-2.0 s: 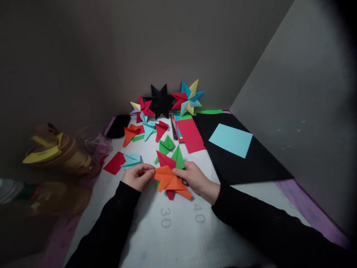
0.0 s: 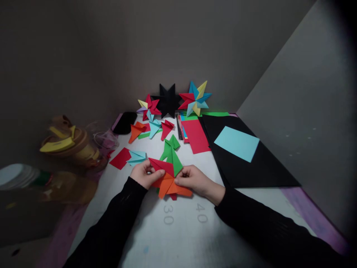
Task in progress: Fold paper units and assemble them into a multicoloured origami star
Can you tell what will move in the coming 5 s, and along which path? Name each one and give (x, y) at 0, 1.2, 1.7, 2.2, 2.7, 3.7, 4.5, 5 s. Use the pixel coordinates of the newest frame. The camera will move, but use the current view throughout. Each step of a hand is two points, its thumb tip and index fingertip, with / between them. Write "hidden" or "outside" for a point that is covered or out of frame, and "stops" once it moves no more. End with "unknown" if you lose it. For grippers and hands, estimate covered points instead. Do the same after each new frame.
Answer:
partly assembled orange, red and green origami star: (170, 178) (175, 170) (175, 170) (176, 172) (177, 173) (176, 171) stops
left hand: (165, 170)/(160, 169) (160, 168)/(159, 167) (163, 170)/(163, 173) (162, 171)/(167, 171) (164, 170)/(170, 171) (158, 168)/(153, 169) (162, 175)/(170, 168) (164, 175)/(170, 167)
right hand: (174, 181)/(178, 184) (177, 172)/(172, 170) (178, 172)/(174, 170) (178, 175)/(179, 178) (178, 175)/(177, 177) (179, 173)/(174, 172) (180, 173)/(176, 170) (179, 172)/(175, 167)

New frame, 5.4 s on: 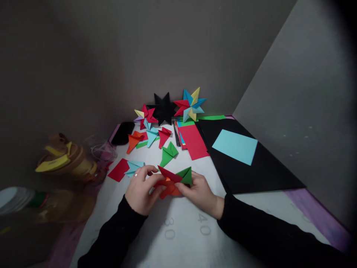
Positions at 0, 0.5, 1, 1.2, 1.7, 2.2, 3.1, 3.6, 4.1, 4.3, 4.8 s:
left hand: (161, 184)/(164, 179) (163, 186)/(167, 181) (156, 179)/(158, 178) (155, 176)/(157, 181) (162, 179)/(162, 183) (162, 177)/(158, 181) (156, 176)/(144, 176) (172, 185)/(173, 181) (170, 184)/(172, 184) (170, 184)/(172, 184) (159, 174)/(158, 182)

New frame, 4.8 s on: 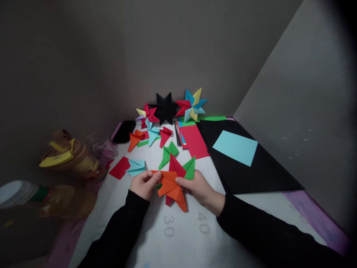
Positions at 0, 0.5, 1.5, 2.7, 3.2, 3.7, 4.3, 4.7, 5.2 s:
partly assembled orange, red and green origami star: (175, 179) (175, 180) (169, 181) (176, 174) (169, 182) (173, 192) stops
left hand: (161, 172)/(159, 180) (164, 175)/(161, 176) (167, 180)/(167, 182) (171, 179)/(164, 173) (160, 179)/(153, 172) (163, 188)/(159, 177) (161, 183)/(157, 175) (163, 184)/(159, 177) (143, 171)/(139, 163)
right hand: (176, 178)/(174, 174) (176, 178)/(173, 171) (178, 178)/(176, 169) (179, 173)/(178, 164) (188, 163)/(184, 164) (177, 196)/(176, 191) (176, 194)/(179, 194) (176, 198)/(179, 195) (177, 196)/(176, 192)

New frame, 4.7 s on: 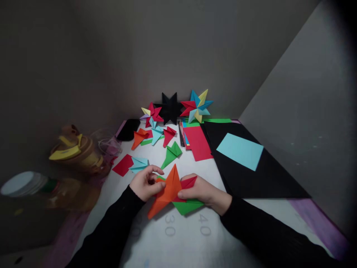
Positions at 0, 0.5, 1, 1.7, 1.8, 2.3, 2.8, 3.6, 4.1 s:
partly assembled orange, red and green origami star: (176, 191) (176, 191) (191, 182) (193, 196) (187, 205) (185, 202) (201, 176) (198, 172) (197, 174)
light blue folded paper unit: (140, 164) (145, 170) (142, 171) (164, 170) (178, 178) (180, 177) (163, 169) (174, 177) (176, 178)
left hand: (166, 184)/(162, 176) (147, 169)/(143, 161) (141, 159)/(134, 154) (151, 159)/(142, 152) (164, 163)/(154, 154) (170, 176)/(170, 169) (158, 165)/(153, 166) (166, 174)/(165, 173) (170, 175)/(169, 176)
right hand: (178, 198)/(182, 195) (180, 196)/(178, 192) (196, 185)/(190, 181) (200, 201)/(188, 188) (196, 208)/(187, 197) (190, 206)/(185, 203) (205, 180)/(200, 170) (200, 176)/(197, 171) (199, 177)/(195, 171)

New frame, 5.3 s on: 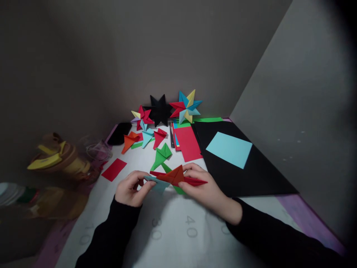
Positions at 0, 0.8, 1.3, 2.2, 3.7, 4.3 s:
partly assembled orange, red and green origami star: (177, 179) (175, 183) (166, 181) (167, 185) (168, 184) (172, 173)
light blue folded paper unit: (159, 184) (159, 189) (151, 188) (153, 191) (153, 186) (158, 172)
left hand: (153, 180)/(151, 179) (155, 176)/(149, 176) (150, 176)/(143, 178) (157, 175)/(151, 179) (144, 169)/(142, 166) (153, 175)/(149, 172)
right hand: (181, 183)/(179, 183) (175, 187)/(175, 186) (166, 186)/(170, 185) (167, 190)/(168, 190) (166, 186)/(165, 183) (170, 176)/(169, 174)

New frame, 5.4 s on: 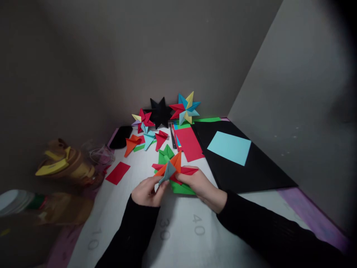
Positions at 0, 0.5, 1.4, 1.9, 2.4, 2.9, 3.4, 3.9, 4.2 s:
partly assembled orange, red and green origami star: (176, 171) (175, 175) (173, 178) (172, 177) (161, 172) (167, 174) (171, 178) (174, 193) (158, 168)
light blue folded paper unit: (168, 172) (160, 177) (157, 177) (156, 176) (147, 174) (153, 176) (160, 190) (172, 210) (161, 190)
left hand: (166, 181)/(165, 179) (161, 176)/(158, 178) unknown
right hand: (174, 174)/(175, 176) (173, 179)/(172, 177) (172, 182)/(173, 180) (172, 183)/(172, 180) (176, 181)/(174, 180) (175, 193)/(164, 178) (182, 197)/(168, 183) unknown

